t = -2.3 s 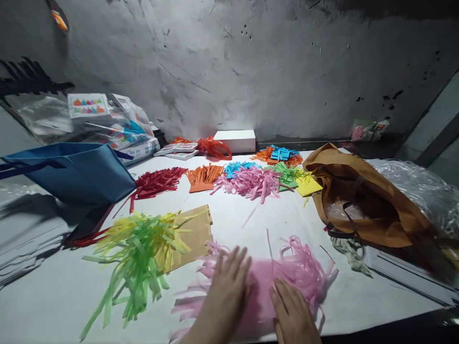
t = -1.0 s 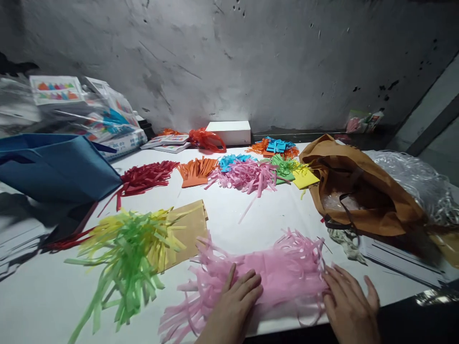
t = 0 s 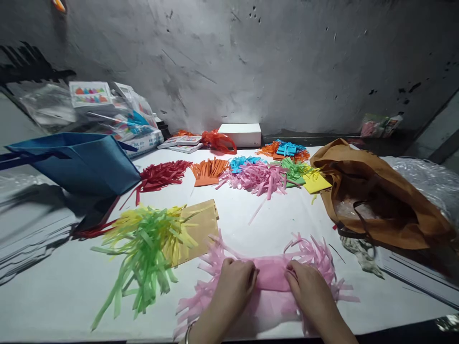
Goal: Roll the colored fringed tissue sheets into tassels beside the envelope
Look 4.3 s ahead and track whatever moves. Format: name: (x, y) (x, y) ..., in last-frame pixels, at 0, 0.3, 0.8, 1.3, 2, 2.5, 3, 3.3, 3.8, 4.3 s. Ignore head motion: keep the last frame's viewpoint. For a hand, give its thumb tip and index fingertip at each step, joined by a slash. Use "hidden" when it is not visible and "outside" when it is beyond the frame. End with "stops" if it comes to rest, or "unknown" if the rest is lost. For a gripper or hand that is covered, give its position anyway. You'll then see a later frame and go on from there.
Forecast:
pink fringed tissue sheet: (271, 273) (273, 272) (270, 275) (269, 277) (268, 279) (269, 282) (265, 281) (262, 283) (271, 282) (274, 281)
left hand: (252, 268)/(253, 281) (252, 267)/(252, 273) (263, 284)/(266, 281) (252, 282)/(254, 285) (262, 281)/(262, 279) (249, 280)/(253, 286) (252, 279)/(256, 281) (256, 283)/(259, 288) (255, 279)/(258, 284) (266, 286)/(264, 290)
right hand: (290, 269)/(288, 276) (293, 269)/(284, 261) (280, 285)/(271, 286) (289, 283)/(282, 287) (274, 282)/(268, 288) (289, 277)/(284, 281) (274, 279)/(271, 292) (272, 279)/(268, 289) (287, 278)/(283, 285) (287, 276)/(279, 281)

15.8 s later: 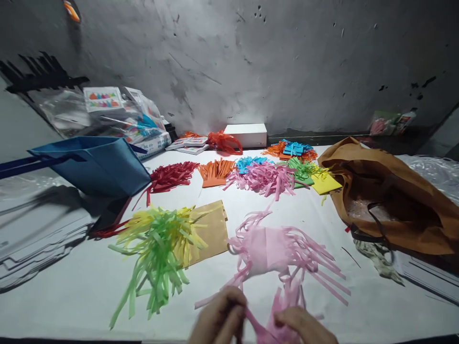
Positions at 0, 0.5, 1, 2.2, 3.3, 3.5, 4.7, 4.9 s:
pink fringed tissue sheet: (268, 248) (266, 249) (280, 290) (272, 286) (269, 304) (272, 304) (274, 303) (274, 302)

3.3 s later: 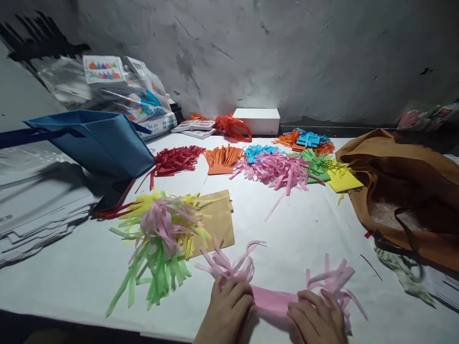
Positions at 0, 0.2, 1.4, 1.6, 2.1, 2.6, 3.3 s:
pink fringed tissue sheet: (273, 301) (274, 301) (278, 301) (277, 299) (269, 301) (277, 315) (277, 310)
left hand: (252, 298)/(256, 306) (251, 285)/(253, 296) (256, 294)/(261, 302) (254, 293)/(261, 295) (263, 298)/(268, 308) (264, 304)/(266, 316) (278, 310)/(271, 318)
right hand: (297, 314)/(289, 315) (298, 294)/(298, 311) (307, 300)/(299, 303) (302, 292)/(297, 294) (283, 306)/(275, 306) (299, 320)/(295, 327) (295, 321)/(284, 320)

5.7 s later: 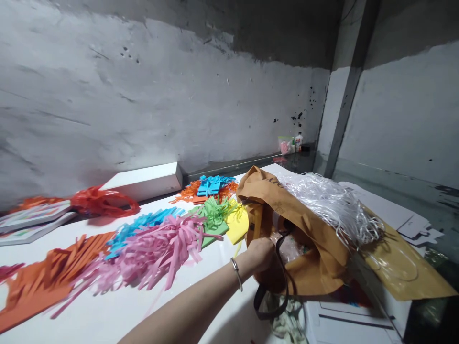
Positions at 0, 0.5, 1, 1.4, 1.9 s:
small clear bead: hidden (247, 300) outside outside hidden
left hand: (282, 254)/(281, 247) (258, 288)/(257, 293) outside outside outside

